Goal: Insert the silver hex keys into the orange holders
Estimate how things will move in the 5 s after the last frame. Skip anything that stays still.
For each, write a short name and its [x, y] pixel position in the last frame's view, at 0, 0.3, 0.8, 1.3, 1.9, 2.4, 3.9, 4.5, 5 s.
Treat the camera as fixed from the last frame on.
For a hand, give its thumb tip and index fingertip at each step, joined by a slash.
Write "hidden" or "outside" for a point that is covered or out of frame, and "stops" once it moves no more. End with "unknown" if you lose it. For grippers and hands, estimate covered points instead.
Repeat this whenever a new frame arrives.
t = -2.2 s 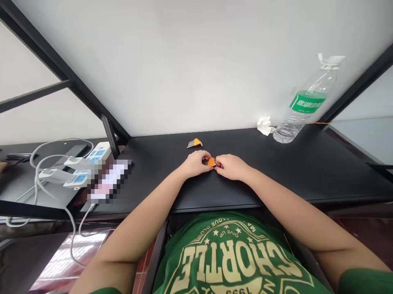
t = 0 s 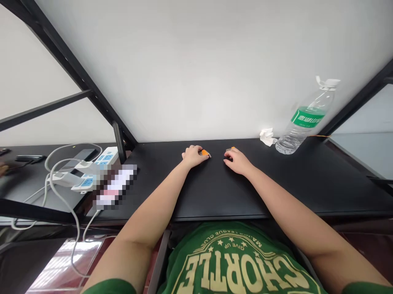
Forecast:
orange hex key holder: [205, 154] [209, 155] [212, 161] [217, 161] [204, 154] [212, 159] [217, 162] [211, 159] [220, 163]
large silver hex key: hidden [214, 159] [223, 164] [223, 168] [223, 173] stops
left hand: [208, 156]/[202, 151] [213, 161]/[209, 154] [212, 166]/[213, 159] [220, 167]/[217, 162] [208, 160]/[205, 154] [215, 165]/[213, 158] [221, 168]/[219, 161] [214, 165]/[213, 156] [223, 169]/[224, 161]
right hand: [225, 161]/[224, 158] [221, 160]/[222, 157] [227, 168]/[225, 165] [222, 167]/[221, 164] [227, 168]/[233, 168] [228, 172]/[225, 171] [223, 163]/[223, 163] [227, 172]/[228, 170] [220, 162]/[221, 166]

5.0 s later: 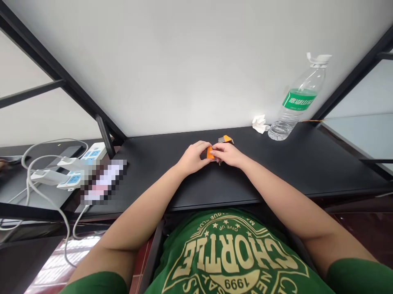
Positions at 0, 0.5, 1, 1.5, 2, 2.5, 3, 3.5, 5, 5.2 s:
orange hex key holder: [210, 153] [211, 154] [198, 148] [199, 148] [199, 149] [200, 149] [199, 151] [202, 154] stops
left hand: [214, 159]/[214, 150] [214, 161]/[214, 151] [201, 154]/[200, 146] [202, 155]/[200, 145] [203, 155]/[201, 145] [202, 156]/[201, 146] [200, 157]/[201, 148] [203, 160]/[201, 154] [205, 158]/[204, 150] [206, 158]/[204, 151]
right hand: [210, 152]/[212, 156] [212, 150]/[214, 155] [219, 148]/[222, 154] [223, 155]/[229, 159] [226, 152]/[226, 154] [220, 159]/[220, 159] [220, 165]/[220, 165] [218, 154]/[217, 157] [215, 164]/[220, 165] [211, 169]/[218, 168]

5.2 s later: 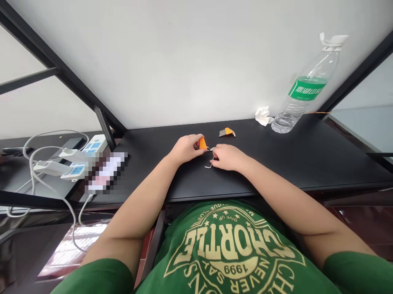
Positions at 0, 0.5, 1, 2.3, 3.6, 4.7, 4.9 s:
silver hex key: [210, 164] [214, 149] [212, 148] [212, 147] hidden hidden hidden
left hand: [205, 150]/[204, 143] [206, 152]/[206, 143] [209, 154]/[209, 143] [211, 148]/[208, 136] [205, 147]/[205, 132] [206, 150]/[208, 136] [208, 151]/[209, 137]
right hand: [211, 161]/[218, 160] [221, 152]/[221, 151] [218, 147]/[215, 151] [212, 142]/[215, 148] [222, 156]/[223, 156] [221, 145]/[215, 147] [221, 143]/[215, 146]

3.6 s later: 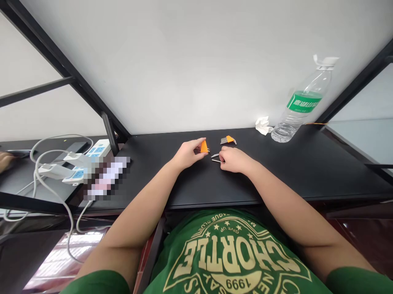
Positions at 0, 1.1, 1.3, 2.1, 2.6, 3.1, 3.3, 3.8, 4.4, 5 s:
orange hex key holder: [204, 148] [206, 151] [207, 151] [211, 153] [200, 147] [202, 148] [203, 150] [206, 152] [209, 155] [208, 155]
left hand: [207, 154]/[207, 140] [208, 157]/[210, 143] [210, 158]/[211, 145] [213, 160]/[215, 148] [201, 154]/[205, 144] [203, 154]/[206, 145] [204, 156]/[208, 147] [207, 158]/[210, 149] stops
right hand: [224, 163]/[225, 164] [223, 152]/[218, 154] [223, 151]/[217, 153] [212, 151]/[213, 157] [223, 155]/[220, 157] [223, 156]/[223, 159] [227, 164]/[227, 165] [220, 154]/[217, 156] [216, 154]/[212, 154] [225, 154]/[223, 155]

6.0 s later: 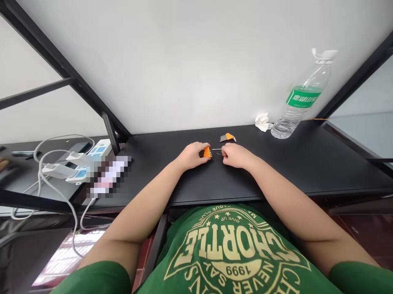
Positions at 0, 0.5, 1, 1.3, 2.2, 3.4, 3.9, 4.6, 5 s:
right hand: [225, 160]/[226, 158] [221, 150]/[219, 154] [221, 148]/[218, 152] [221, 148]/[217, 152] [220, 148]/[215, 151] [221, 149]/[218, 152] [221, 151]/[221, 156] [222, 156]/[223, 160] [222, 156]/[221, 157]

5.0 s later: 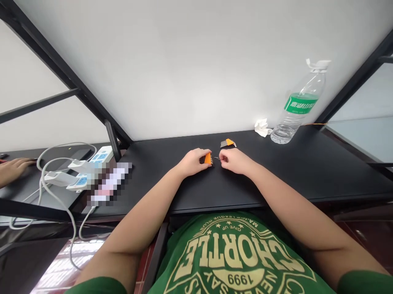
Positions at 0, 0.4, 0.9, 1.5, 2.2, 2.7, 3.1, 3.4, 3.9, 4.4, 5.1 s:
thin silver hex key: hidden hidden hidden hidden [222, 160] [214, 153] [215, 153] [215, 152] [215, 154] hidden hidden
right hand: [224, 162]/[222, 163] [220, 156]/[215, 159] [221, 157]/[216, 160] [218, 157]/[214, 159] [228, 166]/[229, 166] [221, 156]/[216, 156] [220, 154]/[216, 157] [220, 152]/[216, 156] [220, 154]/[218, 158] [218, 157]/[220, 154] [216, 153]/[220, 155]

